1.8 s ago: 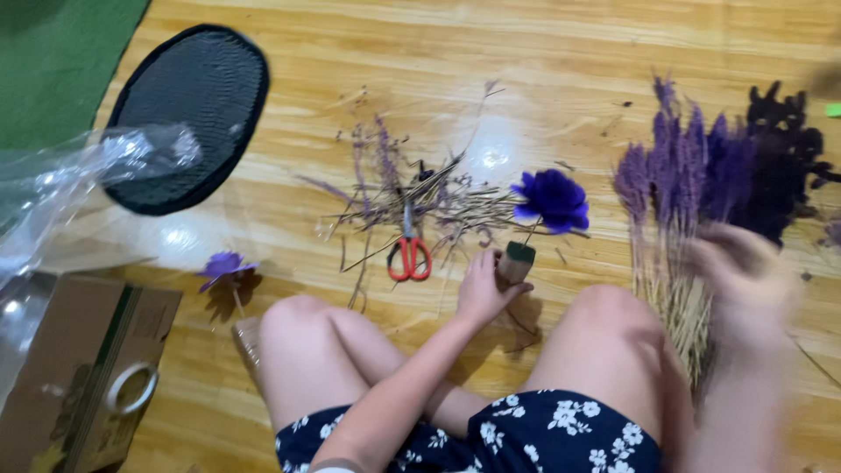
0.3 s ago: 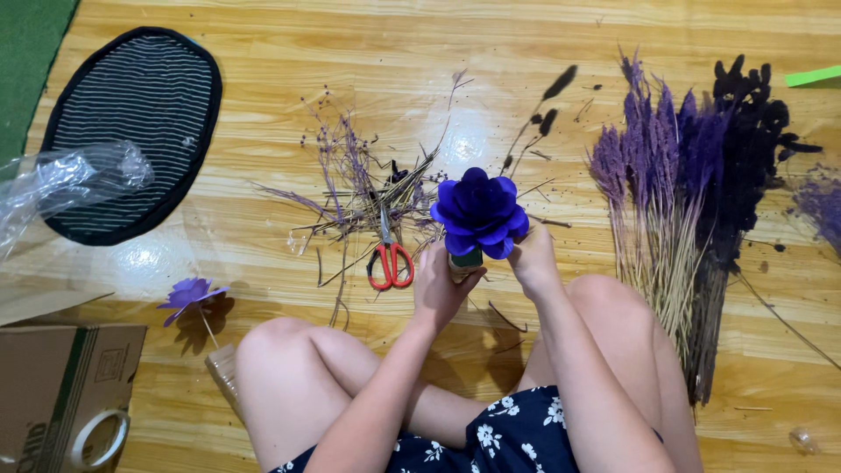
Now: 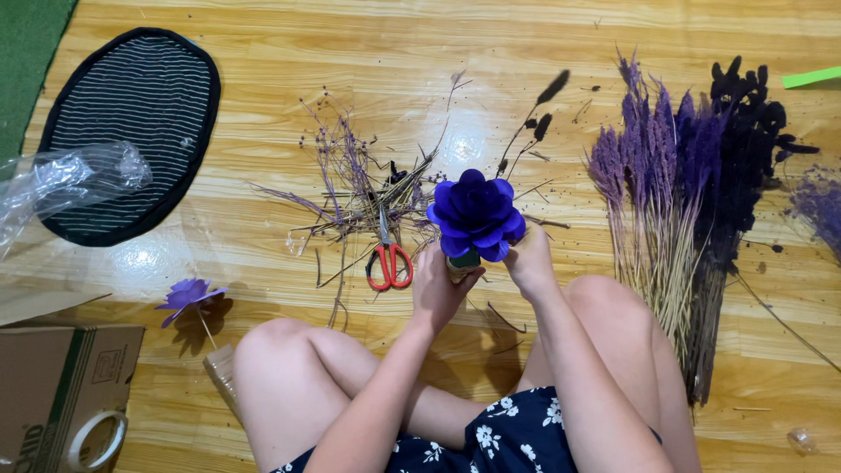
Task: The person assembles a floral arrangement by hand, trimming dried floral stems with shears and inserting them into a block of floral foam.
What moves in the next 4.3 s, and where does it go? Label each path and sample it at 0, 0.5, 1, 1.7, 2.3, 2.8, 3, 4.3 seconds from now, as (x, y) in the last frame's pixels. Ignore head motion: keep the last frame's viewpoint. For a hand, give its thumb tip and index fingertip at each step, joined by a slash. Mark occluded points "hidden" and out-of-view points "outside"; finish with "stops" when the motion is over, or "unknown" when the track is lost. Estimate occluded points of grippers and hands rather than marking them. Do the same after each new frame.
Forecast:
black sprig with three seed heads: (528, 134) (526, 130) (524, 127) (554, 134) (545, 136) (595, 152) (582, 146) (522, 153)
right hand: (481, 238)/(489, 229) (475, 232)/(488, 228) (476, 231)/(484, 224) (483, 222)/(490, 214) (482, 227)/(493, 220) (510, 218)/(520, 214) (495, 219)/(507, 215) (470, 235)/(482, 232)

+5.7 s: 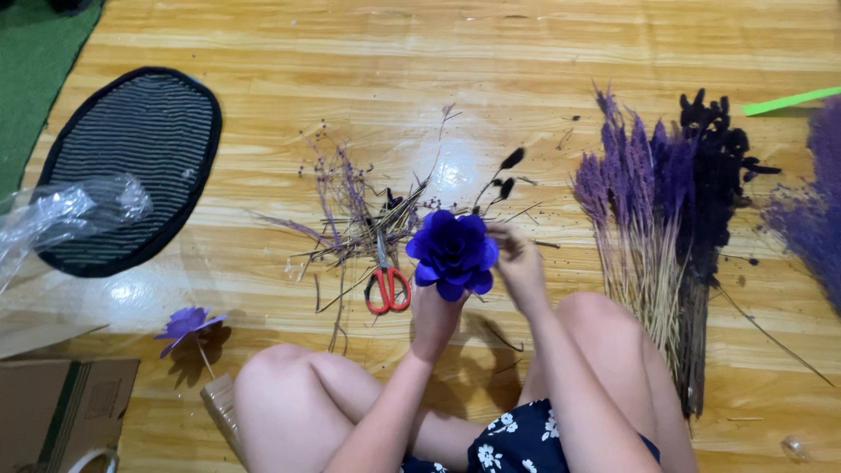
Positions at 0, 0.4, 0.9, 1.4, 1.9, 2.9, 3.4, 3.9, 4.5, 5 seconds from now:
wrapped foam block with dark blue flower: (449, 282) (451, 285) (477, 271) (482, 283) stops
red-handled scissors: (385, 272) (385, 272) (385, 272) (385, 269) (384, 279) (433, 270) (431, 276) (397, 284) (378, 268) (463, 284)
black sprig with three seed heads: (498, 188) (516, 192) (517, 189) (517, 203) stops
thin stem with one black seed head: (769, 335) (769, 335) (769, 335) (769, 328) (771, 318) (542, 177) (511, 177) (475, 179) (524, 188) (556, 194)
left hand: (473, 289)/(448, 260) (488, 299)/(468, 288) (507, 295)/(466, 290) (407, 287)/(381, 289) (397, 304)/(378, 313) (419, 292)/(422, 261) (428, 296)/(422, 277) (408, 303)/(402, 294) (401, 255)/(387, 261) (488, 308)/(462, 299)
right hand: (478, 246)/(484, 229) (575, 216)/(576, 211) (694, 309)/(705, 308) (747, 324)/(755, 306) (792, 345)/(791, 347) (509, 202)/(521, 196) (478, 215)/(483, 204) (454, 225)/(457, 218) (495, 236)/(491, 225) (533, 227)/(538, 222)

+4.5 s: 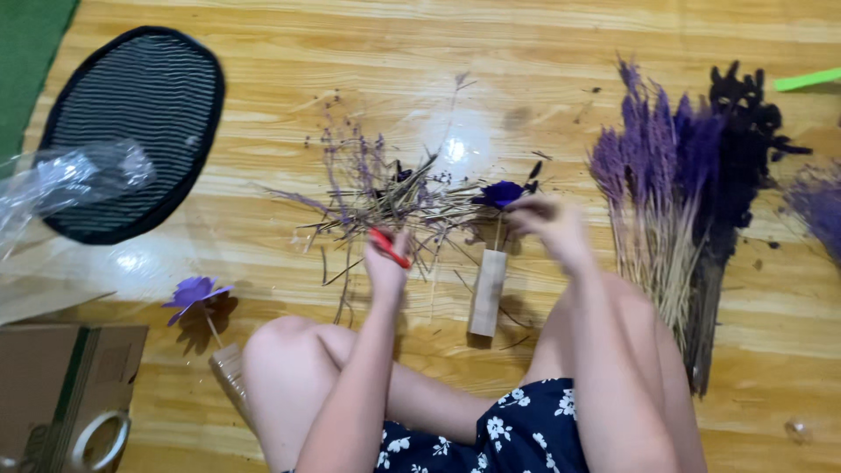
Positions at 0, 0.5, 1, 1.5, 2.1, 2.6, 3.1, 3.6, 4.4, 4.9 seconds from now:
wrapped foam block with dark blue flower: (493, 263) (493, 263) (479, 234) (483, 234) (479, 229) (510, 255) (516, 262) (518, 263) (516, 262) (497, 248)
red-handled scissors: (388, 244) (475, 261) (450, 247) (453, 246) (449, 244) (469, 261) (473, 262) (475, 260) (472, 265) (461, 265)
black sprig with three seed heads: (531, 181) (528, 184) (509, 124) (522, 125) (510, 118) (615, 161) (634, 183) (640, 186) (626, 169) (565, 142)
thin stem with one black seed head: (543, 165) (574, 172) (581, 152) (578, 141) (569, 157) (567, 139) (565, 124) (564, 124) (519, 152) (489, 134)
left hand: (412, 232)/(397, 237) (499, 287)/(472, 278) (486, 265)/(459, 252) (489, 267)/(462, 251) (485, 264)/(459, 249) (502, 283)/(478, 263) (509, 289)/(486, 266) (509, 286)/(487, 265) (511, 284)/(486, 267) (489, 281)/(472, 255)
right hand: (510, 214)/(506, 203) (548, 206)/(553, 200) (541, 184)/(548, 178) (533, 183)/(541, 173) (535, 183)/(557, 164) (571, 181)/(577, 168) (554, 199)/(546, 180) (541, 238)/(535, 217) (474, 217)/(471, 193) (564, 217)/(567, 195)

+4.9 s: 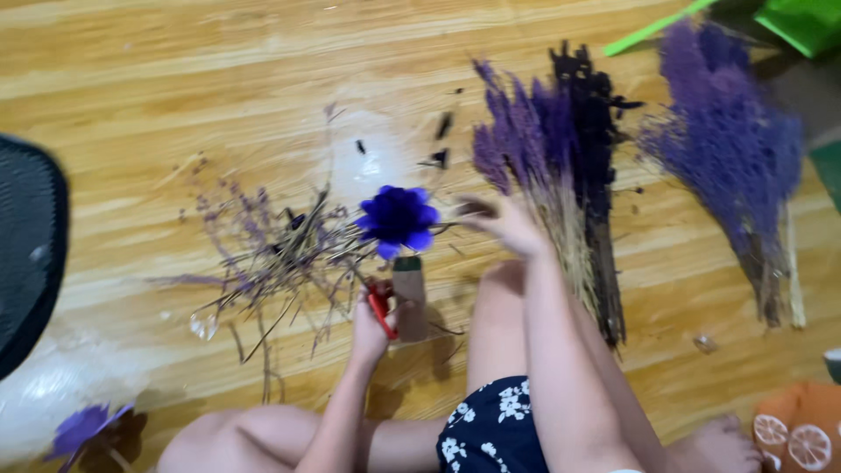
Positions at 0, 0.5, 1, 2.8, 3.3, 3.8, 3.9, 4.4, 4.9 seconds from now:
red-handled scissors: (374, 300) (383, 296) (389, 281) (588, 201) (589, 204) (571, 197) (536, 216) (339, 280) (320, 286)
black sprig with three seed heads: (439, 151) (424, 184) stops
thin stem with one black seed head: (364, 163) (376, 198) (389, 194) (389, 194) (389, 194) (389, 194) (389, 194) (389, 194) hidden
long black branch with many seed heads: hidden hidden (634, 188) hidden hidden hidden (593, 78) (335, 228) (318, 202)
left hand: (410, 303)/(386, 284) (415, 298)/(393, 298) (409, 281)/(397, 277) (578, 204)/(576, 213) (580, 207)/(577, 216) (572, 205)/(554, 219) (541, 217)/(533, 234) (374, 271)/(354, 270) (348, 280)/(327, 277)
right hand: (456, 224)/(454, 202) (608, 233)/(608, 237) (643, 232)/(646, 228) unknown

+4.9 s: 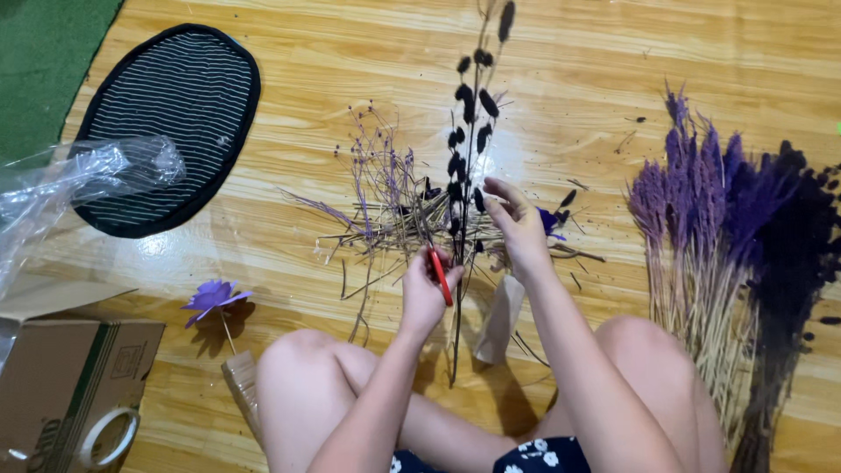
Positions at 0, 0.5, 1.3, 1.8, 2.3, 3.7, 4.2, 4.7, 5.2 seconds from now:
red-handled scissors: (436, 263) (440, 263) (445, 275) (459, 273) (456, 267) (451, 263) (435, 261) (405, 247) (408, 245)
long black branch with many seed heads: (467, 184) (471, 187) (475, 188) (477, 184) (471, 186) (466, 190) (466, 202) (427, 202) (442, 191)
short black seed-head cutting: (489, 125) (499, 133) (511, 141) (518, 141) (516, 150) (515, 156) (517, 160) (489, 160) (487, 157)
left hand: (464, 268)/(445, 257) (466, 268)/(449, 257) (468, 278)/(467, 282) (478, 286)/(478, 297) (474, 278)/(473, 290) (468, 274)/(463, 289) (465, 285)/(437, 266) (439, 257)/(416, 246) (448, 254)/(423, 242)
right hand: (482, 200)/(485, 179) (479, 192)/(486, 182) (487, 191)/(490, 187) (492, 189)/(494, 186) (482, 194)/(484, 190) (485, 194)/(485, 192) (488, 190)/(488, 187) (471, 209)/(473, 200) (448, 211)/(443, 199)

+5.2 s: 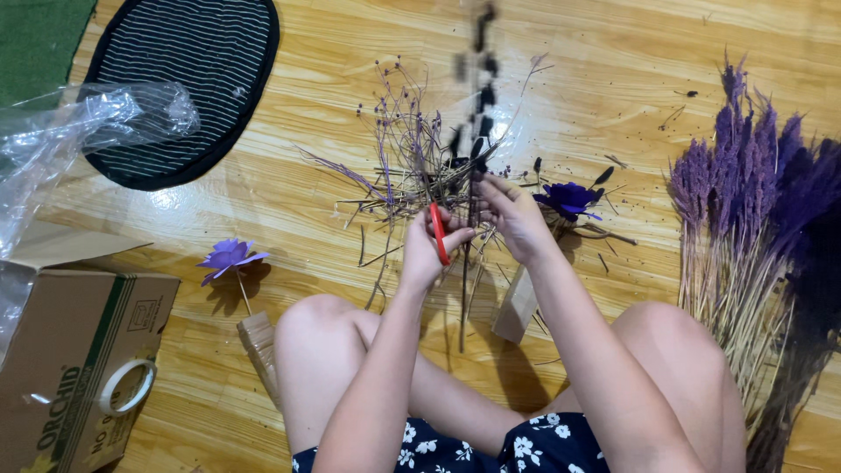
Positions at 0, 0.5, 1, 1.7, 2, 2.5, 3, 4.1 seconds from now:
red-handled scissors: (435, 221) (467, 263) (484, 270) (448, 259) (441, 280) stops
long black branch with many seed heads: (474, 164) (541, 156) (548, 155) (567, 151) (523, 168) (486, 171) (462, 211) (463, 206)
short black seed-head cutting: (527, 130) (527, 126) (530, 136) (572, 127) (513, 149) hidden hidden (536, 183)
left hand: (475, 233)/(449, 218) (482, 275)/(470, 267) (490, 288)/(482, 282) (464, 285)/(441, 266) (447, 296)/(428, 280) (461, 248)/(461, 242) (470, 231)/(469, 225) (536, 240)/(534, 237)
right hand: (480, 186)/(475, 173) (522, 169)/(531, 158) (523, 173)/(535, 159) (539, 165)/(556, 155) (495, 196)/(505, 181) (464, 214)/(475, 198) (472, 254)/(487, 220) (529, 267)/(550, 257)

